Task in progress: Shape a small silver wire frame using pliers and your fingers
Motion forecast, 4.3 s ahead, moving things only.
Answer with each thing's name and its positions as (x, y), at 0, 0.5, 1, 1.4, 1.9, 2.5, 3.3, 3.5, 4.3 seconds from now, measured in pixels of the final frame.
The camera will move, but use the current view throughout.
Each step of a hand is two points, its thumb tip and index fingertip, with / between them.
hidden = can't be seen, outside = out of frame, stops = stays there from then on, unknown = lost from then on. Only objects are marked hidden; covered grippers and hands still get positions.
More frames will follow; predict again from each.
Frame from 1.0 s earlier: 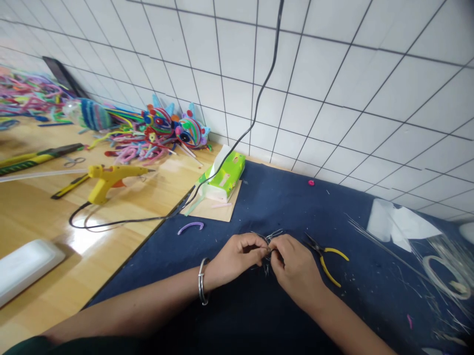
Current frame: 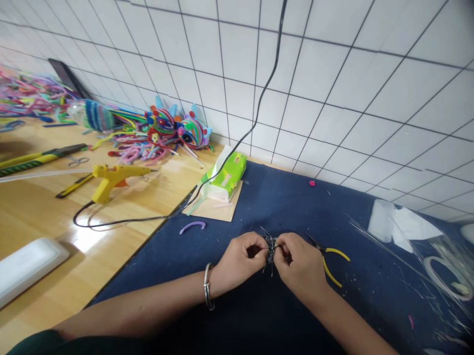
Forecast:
left hand: (262, 252)/(266, 255) (264, 250)/(265, 253) (265, 247)/(263, 251) (263, 246)/(262, 250) (262, 246)/(262, 251) (260, 241)/(259, 244) (263, 246)/(262, 249) (264, 246)/(263, 250) (265, 249)/(266, 247)
right hand: (284, 249)/(278, 247) (277, 252)/(271, 252) (280, 247)/(278, 259) (279, 250)/(272, 251) (278, 250)/(277, 257) (281, 290)/(275, 285) (286, 276)/(286, 282) (284, 251)/(282, 257) (277, 250)/(272, 250)

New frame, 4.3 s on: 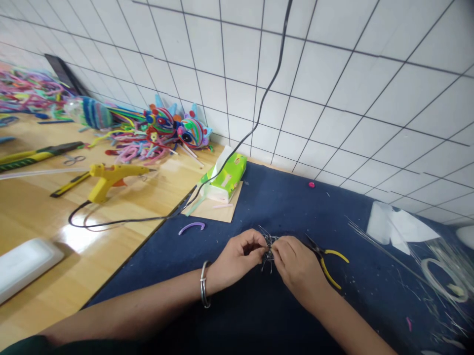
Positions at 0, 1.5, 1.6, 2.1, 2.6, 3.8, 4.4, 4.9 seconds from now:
silver wire frame: (268, 253) (268, 259) (267, 259) (266, 261) (265, 254) (275, 247) (262, 279) (262, 286)
left hand: (265, 250)/(266, 249) (267, 247)/(264, 253) (266, 247)/(264, 253) (264, 246)/(262, 254) (258, 242)/(258, 246) (268, 265)/(278, 266) (272, 256)/(276, 251) (268, 263)/(268, 267)
right hand: (277, 252)/(273, 252) (278, 252)/(271, 251) (278, 253)/(269, 249) (276, 251)/(276, 257) (282, 252)/(280, 256) (289, 249)/(287, 254) (281, 265)/(276, 267) (279, 266)/(271, 262)

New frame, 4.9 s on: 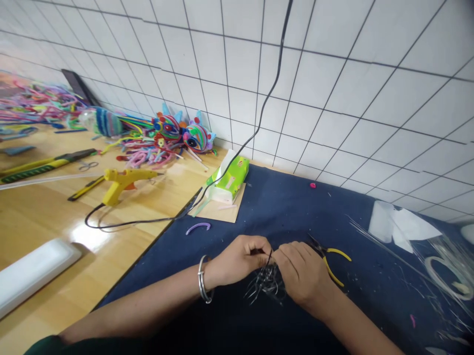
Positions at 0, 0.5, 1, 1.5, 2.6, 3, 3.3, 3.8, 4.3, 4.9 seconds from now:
silver wire frame: (266, 280) (261, 279) (257, 287) (254, 282) (263, 274) (263, 278) (266, 277) (265, 289) (264, 293) (272, 271)
left hand: (271, 259)/(272, 263) (269, 257)/(269, 263) (259, 264)/(263, 269) (263, 263)/(265, 265) (272, 255)/(270, 261) (274, 258)/(270, 263) (271, 255)/(268, 261) (274, 262)/(267, 267) (274, 265)/(267, 268) (273, 256)/(271, 257)
right hand: (282, 261)/(275, 258) (269, 266)/(273, 259) (270, 273)/(270, 269) (271, 269)/(268, 257) (275, 264)/(274, 251) (275, 266)/(280, 266) (282, 256)/(274, 255) (280, 263)/(276, 266) (283, 264)/(275, 266) (287, 257)/(282, 261)

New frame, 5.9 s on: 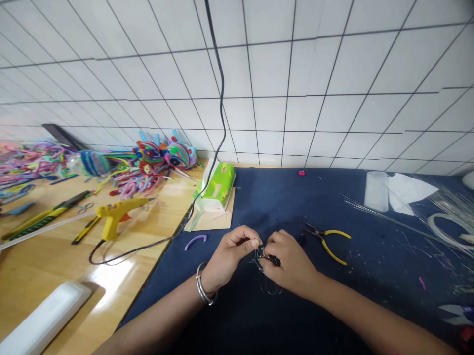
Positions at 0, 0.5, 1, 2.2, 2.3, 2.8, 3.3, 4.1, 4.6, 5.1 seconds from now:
silver wire frame: (264, 264) (266, 273) (257, 259) (271, 271) (269, 270) (264, 276) (272, 272) (266, 279) (263, 278) (259, 246)
thin black strip: hidden (246, 241) hidden hidden hidden (272, 238) (272, 240) (272, 244) hidden hidden
left hand: (258, 241)/(257, 245) (232, 221)/(232, 227) (253, 243)/(252, 247) (263, 253)/(266, 254) (261, 253)/(267, 253) (258, 258)/(261, 262) (265, 256)/(265, 258) (269, 262)/(265, 265) (266, 253)/(272, 255) (260, 245)/(260, 249)
right hand: (266, 258)/(271, 264) (262, 262)/(268, 269) (255, 252)/(258, 250) (266, 243)/(263, 247) (266, 241)/(265, 246) (281, 226)/(282, 231) (271, 239)/(269, 243) (280, 231)/(281, 233) (271, 249)/(268, 253) (269, 252)/(262, 252)

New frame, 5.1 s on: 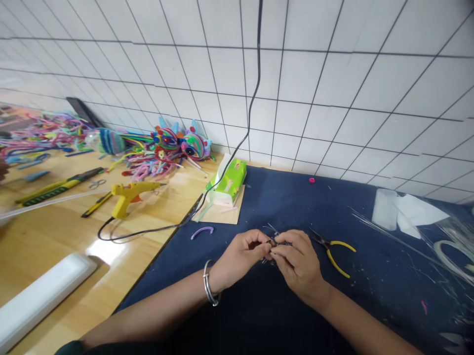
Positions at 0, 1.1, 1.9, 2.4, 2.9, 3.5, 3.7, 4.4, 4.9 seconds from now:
silver wire frame: (271, 247) (279, 240) (272, 236) (272, 229) (273, 232) (266, 235) (266, 233) (272, 236) (272, 241)
left hand: (273, 246)/(272, 249) (273, 247)/(270, 250) (263, 235)/(263, 235) (265, 238)/(263, 243) (263, 248)/(266, 256) (259, 245)/(269, 248) (259, 240)/(273, 243) (269, 235)/(275, 237) (270, 239)/(277, 240)
right hand: (279, 254)/(273, 253) (266, 272)/(259, 270) (263, 268)/(256, 266) (272, 259)/(264, 260) (266, 269)/(260, 268) (271, 254)/(265, 252) (272, 253)/(265, 248) (277, 252)/(269, 246) (282, 247)/(275, 248)

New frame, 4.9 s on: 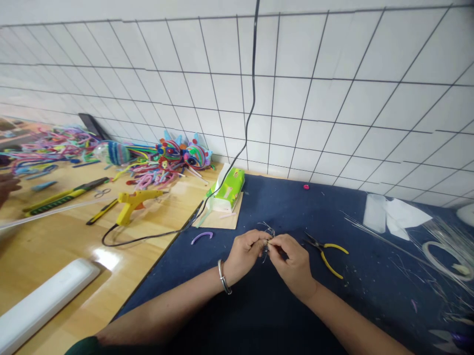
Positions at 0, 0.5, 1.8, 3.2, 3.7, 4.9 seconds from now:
silver wire frame: (267, 242) (266, 245) (262, 256) (265, 252) (264, 252) (262, 264)
left hand: (265, 240)/(272, 241) (266, 239)/(267, 241) (266, 248)/(264, 249) (263, 252)/(265, 255) (261, 248)/(262, 250) (269, 248)/(267, 252)
right hand: (275, 247)/(269, 247) (275, 246)/(271, 247) (272, 250)/(269, 252) (272, 251)/(275, 255) (272, 251)/(270, 248) (276, 252)/(272, 255)

